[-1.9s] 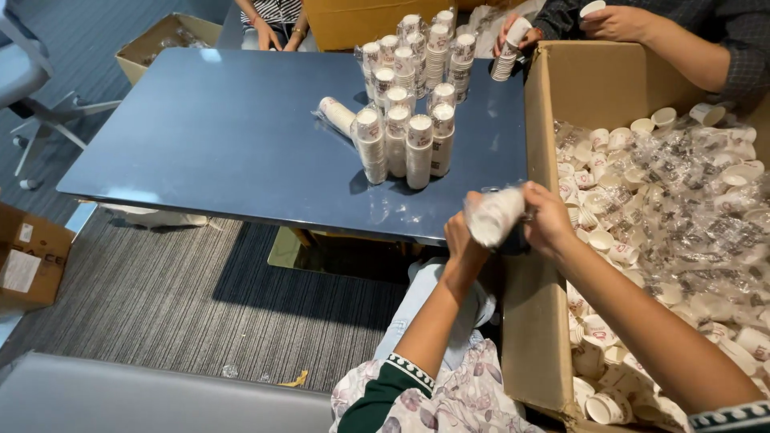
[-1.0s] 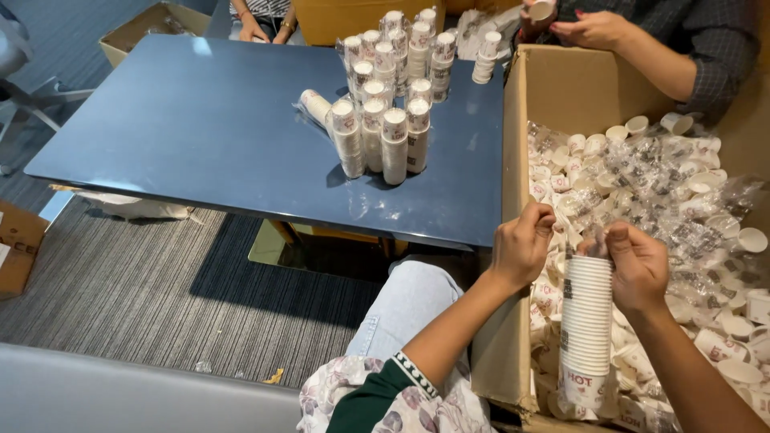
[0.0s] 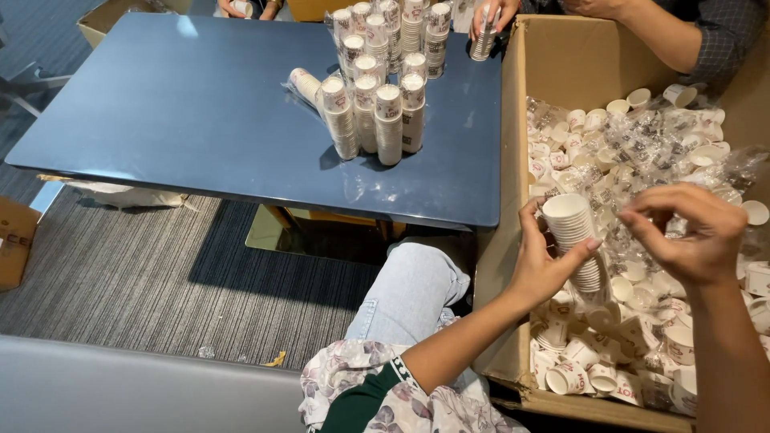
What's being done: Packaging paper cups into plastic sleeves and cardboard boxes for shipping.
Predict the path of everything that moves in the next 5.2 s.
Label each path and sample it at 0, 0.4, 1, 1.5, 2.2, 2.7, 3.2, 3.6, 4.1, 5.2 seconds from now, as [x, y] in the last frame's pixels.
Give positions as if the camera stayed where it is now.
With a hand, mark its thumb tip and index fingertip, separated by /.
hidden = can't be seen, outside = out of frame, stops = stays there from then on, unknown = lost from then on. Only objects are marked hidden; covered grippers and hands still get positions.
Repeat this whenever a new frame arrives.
sleeved stack of paper cups: [577, 247] [580, 255] [619, 296] [649, 297] [632, 311] [610, 264] [615, 231] [528, 207] [368, 149] [380, 120]
sleeved stack of paper cups: [389, 125] [389, 125] [389, 125] [389, 125] [389, 125] [389, 125] [389, 125] [389, 125] [389, 125] [403, 110]
left hand: [594, 245]/[546, 197] [598, 253]/[559, 199] [562, 228]/[568, 230] [570, 235]/[580, 240] [572, 239]/[577, 252] [554, 222]/[574, 218] [569, 239]/[551, 196] [538, 220]/[514, 198] [388, 166]/[352, 162] [412, 142]/[329, 125]
right hand: [633, 209]/[637, 211] [598, 222]/[597, 210] [605, 210]/[585, 226] [603, 208]/[586, 234] [588, 223]/[582, 240] [586, 221]/[568, 233] [578, 232]/[567, 231] [575, 211]/[559, 218] [570, 212]/[564, 219] [572, 218]/[567, 221]

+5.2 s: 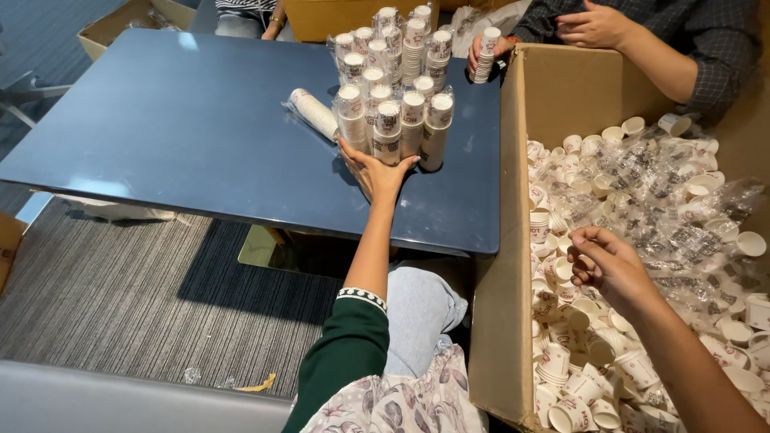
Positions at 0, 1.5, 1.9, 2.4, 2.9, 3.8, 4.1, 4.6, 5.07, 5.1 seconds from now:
sleeved stack of paper cups: [354, 123] [367, 108] stops
sleeved stack of paper cups: [411, 126] [421, 114] stops
stack of white printed paper cups: hidden hidden [619, 318] [622, 319] [595, 311] [603, 307] [616, 317] [597, 289] [604, 296] [605, 296]
left hand: [418, 157]/[336, 138] [603, 358]/[614, 312] [618, 340]/[622, 290] [619, 337]/[615, 297] [604, 330]/[606, 291] [609, 322]/[602, 284] [616, 330]/[603, 287] [600, 308]/[591, 272] [602, 313]/[596, 278] [603, 312]/[597, 278]
right hand: [579, 239]/[573, 241] [599, 342]/[593, 322] [607, 342]/[595, 317] [583, 348]/[572, 330] [596, 318]/[585, 291] [610, 335]/[567, 263] [614, 353]/[578, 262] [617, 265]/[613, 239] [598, 314]/[601, 289] [598, 309]/[600, 286]

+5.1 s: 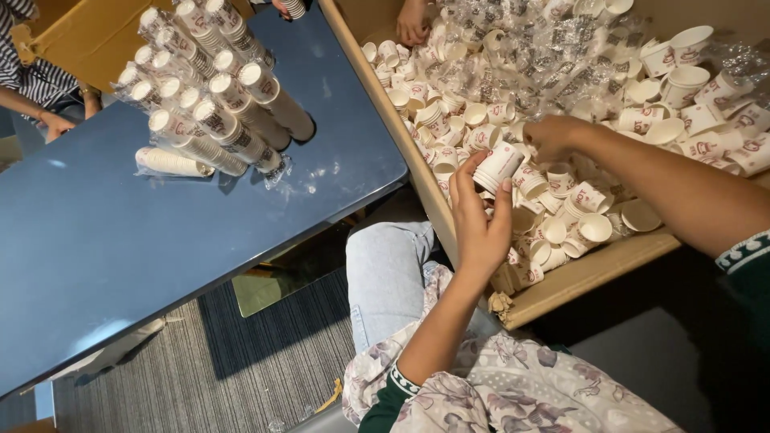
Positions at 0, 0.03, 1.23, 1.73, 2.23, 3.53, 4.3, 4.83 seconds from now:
stack of white printed paper cups: [498, 167] [499, 166] [498, 170] [510, 179] [509, 175] [516, 182] [494, 164] [501, 162]
white printed paper cup: hidden hidden hidden [488, 140] [514, 146] hidden hidden hidden
white printed paper cup: hidden hidden hidden hidden hidden [505, 127] [490, 136] [499, 134]
left hand: [505, 183]/[482, 155] [505, 182]/[482, 155] [516, 180]/[484, 153] [521, 181]/[502, 168] [519, 177]/[496, 165] [522, 179]/[511, 174] [496, 175]/[476, 148] [502, 170]/[483, 145]
right hand: [538, 164]/[530, 139] [534, 161]/[527, 137] [525, 173]/[511, 167] [505, 141]/[512, 131] [536, 136]/[528, 127] [522, 130]/[529, 124] [503, 202]/[504, 197] [501, 221]/[493, 213]

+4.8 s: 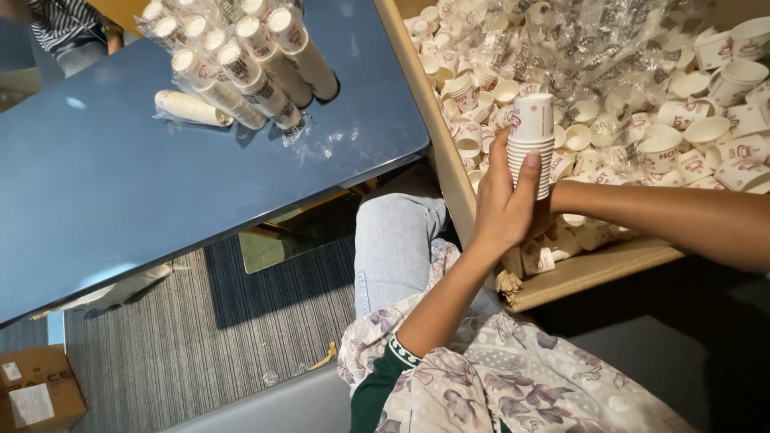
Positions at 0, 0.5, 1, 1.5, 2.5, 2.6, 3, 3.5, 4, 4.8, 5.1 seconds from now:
stack of white printed paper cups: [531, 146] [537, 155] [566, 175] [575, 177] [559, 158] [555, 154] [554, 153] [556, 154] [542, 157] [528, 150] [529, 147]
short stack of paper cups: hidden [577, 96] [607, 129] hidden hidden hidden hidden hidden hidden hidden hidden
short stack of paper cups: hidden hidden hidden hidden hidden hidden hidden hidden [547, 84] [525, 107] [525, 102]
left hand: [532, 154]/[514, 126] [539, 161]/[522, 133] [569, 186]/[551, 163] [590, 202]/[537, 152] [556, 163]/[548, 127] [550, 163]/[540, 124] [546, 164]/[536, 125] [548, 169]/[541, 129] [532, 162]/[523, 133] [530, 164]/[502, 113] [526, 162]/[497, 111]
right hand: [518, 211]/[510, 202] [571, 118]/[552, 101] [596, 156]/[557, 139] [562, 135]/[506, 138] [591, 51]/[515, 94] [543, 80]/[501, 107] [511, 142]/[492, 137] [526, 144]/[507, 122] [561, 107]/[529, 89] [543, 104]/[519, 54] [524, 163]/[516, 154]

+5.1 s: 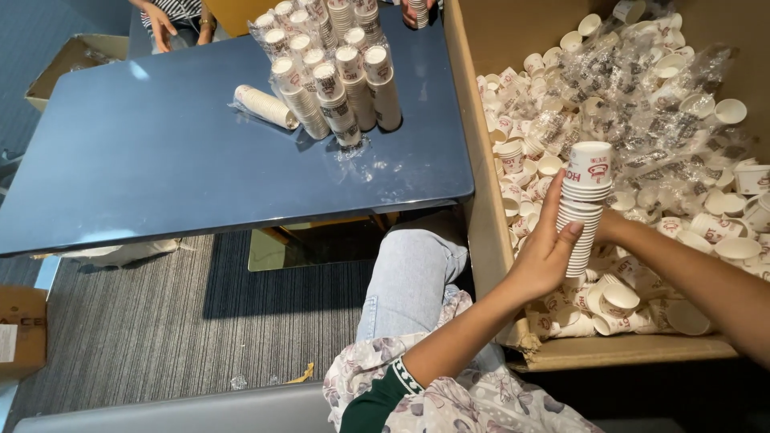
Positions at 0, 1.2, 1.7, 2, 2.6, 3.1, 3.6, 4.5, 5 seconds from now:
stack of white printed paper cups: [584, 208] [599, 220] [581, 201] [600, 194] [590, 219] [593, 220] [587, 204] [599, 207] [446, 143]
short stack of paper cups: [590, 168] [615, 182] hidden hidden hidden hidden hidden hidden hidden
white printed paper cup: hidden [622, 140] [588, 152] [613, 161] hidden hidden hidden hidden hidden
left hand: [580, 220]/[558, 170] [592, 231]/[581, 178] [577, 222]/[561, 177] [584, 229]/[570, 187] [589, 228]/[570, 201] [588, 221]/[571, 178] [578, 207]/[564, 165] [590, 217]/[570, 169] [466, 163]/[424, 143]
right hand: [555, 226]/[549, 217] [636, 150]/[640, 149] [655, 144]/[636, 140] [666, 122]/[643, 94] [589, 163]/[563, 166] [595, 159]/[559, 150] [550, 205]/[561, 201] [680, 139]/[649, 152] [635, 184]/[664, 190]

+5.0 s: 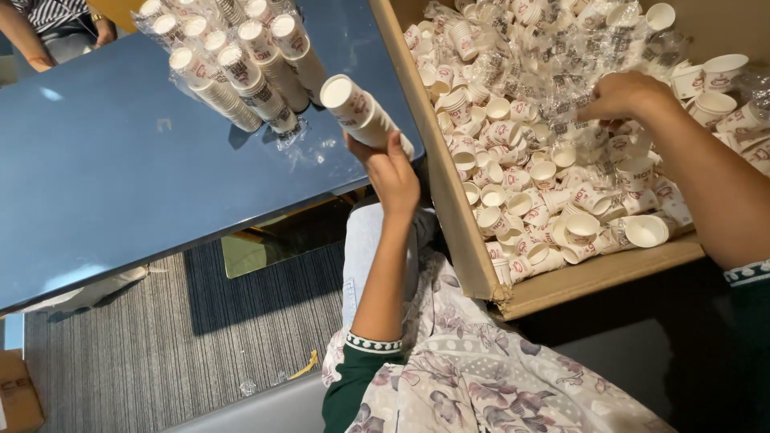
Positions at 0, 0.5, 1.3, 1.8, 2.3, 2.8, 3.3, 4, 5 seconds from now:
stack of white printed paper cups: [366, 119] [362, 111] [355, 130] [355, 130] [355, 130] [355, 130] [355, 130] [355, 130] [366, 151]
clear plastic sleeve: [584, 124] [576, 119] [468, 162] [430, 210] [410, 206] [387, 239] [364, 230] [345, 140] [366, 133]
left hand: [395, 135]/[350, 121] [384, 123]/[343, 119] [433, 160]/[428, 145] [386, 178]/[379, 144] [355, 170]/[369, 146] [352, 173]/[373, 157] [351, 154]/[355, 154] [346, 88]/[351, 104] [351, 145]/[349, 153]
right hand: [574, 118]/[601, 117] [581, 113]/[594, 112] [461, 158]/[451, 131] [418, 183]/[414, 166] [414, 161]/[429, 151] [397, 141]/[401, 129] [390, 139]/[375, 168] [375, 61]/[379, 76] [373, 128]/[372, 130]

